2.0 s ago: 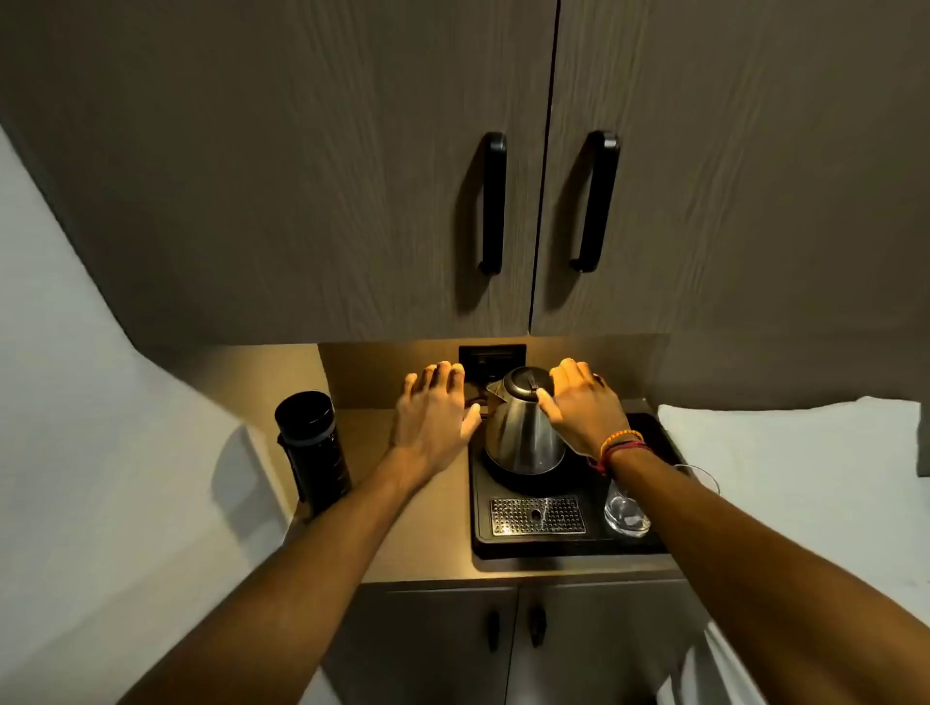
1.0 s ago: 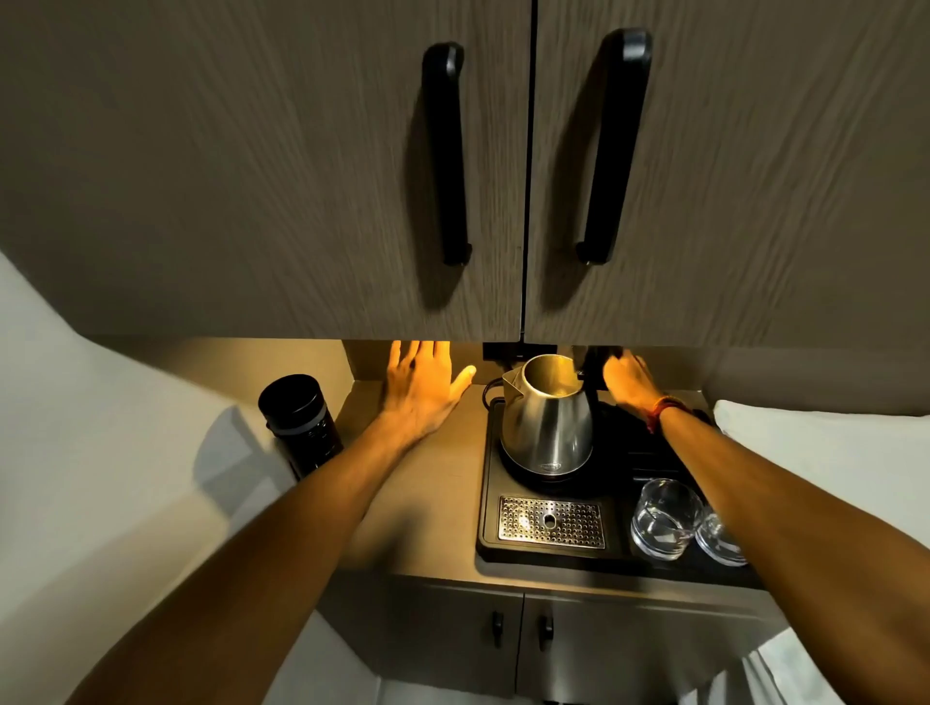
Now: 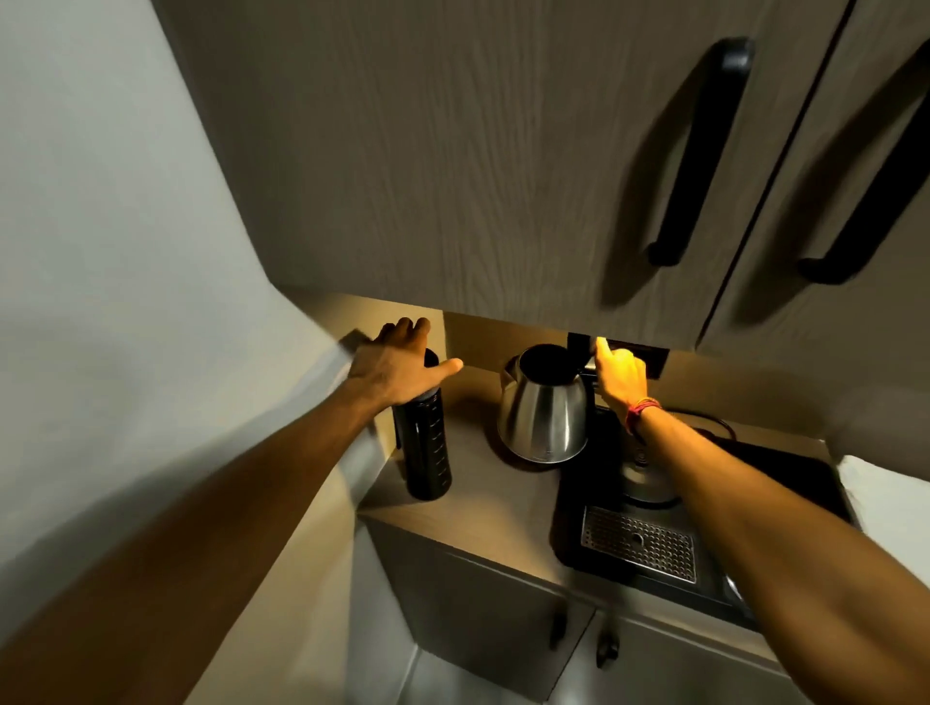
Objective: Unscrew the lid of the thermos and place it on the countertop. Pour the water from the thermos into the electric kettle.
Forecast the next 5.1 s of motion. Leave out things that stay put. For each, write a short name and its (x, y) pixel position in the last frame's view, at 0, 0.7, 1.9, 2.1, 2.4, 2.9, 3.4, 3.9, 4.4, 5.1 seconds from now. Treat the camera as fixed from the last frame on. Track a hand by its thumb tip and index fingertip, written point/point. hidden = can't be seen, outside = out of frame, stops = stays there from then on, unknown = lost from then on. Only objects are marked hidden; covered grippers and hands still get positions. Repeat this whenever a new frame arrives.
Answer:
stainless steel electric kettle: (545, 407) (504, 428) (503, 435) (503, 436) (502, 432) (511, 430) (520, 431) (525, 431) stops
black thermos bottle: (423, 433) (423, 433) (423, 433) (423, 433) (418, 435) (452, 410) (427, 420) (423, 419) stops
round black thermos lid: (420, 363) (416, 365) (496, 504) (484, 511) stops
left hand: (456, 365)/(422, 327) (441, 373)/(400, 332) (519, 507)/(492, 457) (484, 406)/(449, 373) (449, 429)/(405, 401) (472, 432)/(439, 394) (472, 435)/(441, 380) stops
right hand: (608, 375)/(609, 395) (550, 374)/(550, 393) unknown

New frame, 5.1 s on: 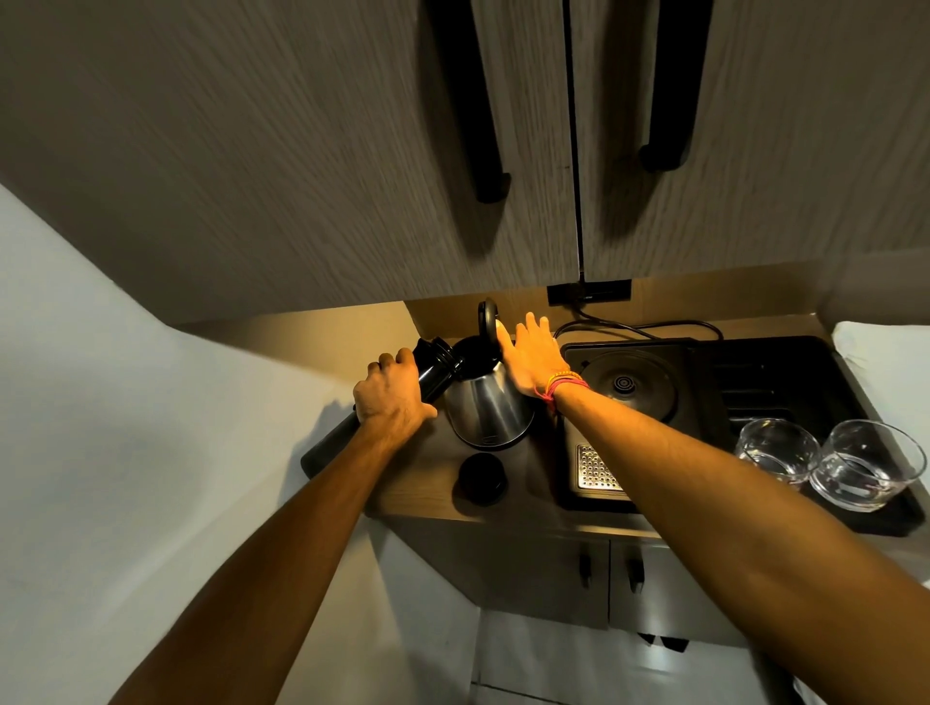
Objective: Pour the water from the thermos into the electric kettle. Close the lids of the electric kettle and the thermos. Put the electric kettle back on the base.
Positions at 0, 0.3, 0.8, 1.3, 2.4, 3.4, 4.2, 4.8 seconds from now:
stainless steel electric kettle: (487, 395) (486, 395) (472, 396) (453, 398) (428, 410) (428, 410) (428, 410) (467, 402)
black thermos bottle: (385, 407) (389, 405) (406, 414) (394, 415) (393, 415) (396, 424) (397, 418) (390, 406)
round black thermos lid: (482, 478) (482, 478) (482, 478) (482, 478) (482, 478) (359, 356) stops
left hand: (437, 412)/(399, 362) (441, 408)/(401, 360) (432, 406)/(386, 375) (427, 411)/(370, 387) (470, 451)/(446, 393) (395, 392)/(360, 381) (395, 400)/(350, 391) (503, 396)/(456, 331)
right hand: (498, 339)/(523, 330) (498, 338)/(524, 327) (487, 338)/(517, 333) (458, 352)/(493, 328) (467, 439)/(460, 405) (354, 388)/(334, 342) (368, 392)/(426, 382) (523, 374)/(519, 350)

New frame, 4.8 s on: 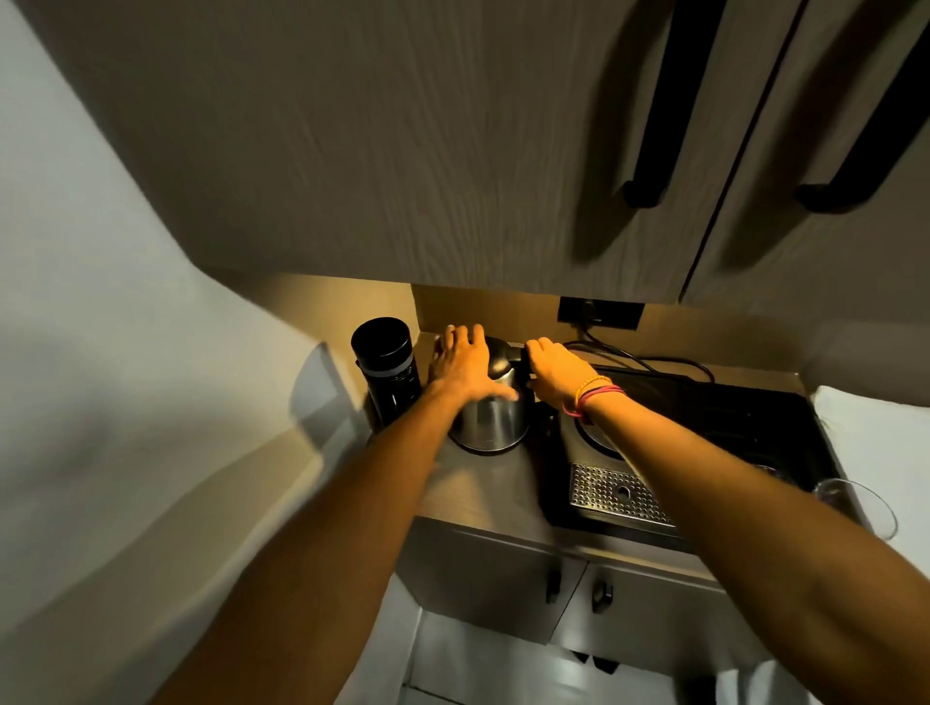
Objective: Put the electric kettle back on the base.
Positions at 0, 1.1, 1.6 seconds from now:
stainless steel electric kettle: (491, 403) (657, 389) (671, 400)
left hand: (513, 403)/(474, 329) (681, 392)/(629, 316) (689, 402)/(636, 317)
right hand: (535, 384)/(533, 359) (708, 361)/(704, 345) (716, 372)/(720, 340)

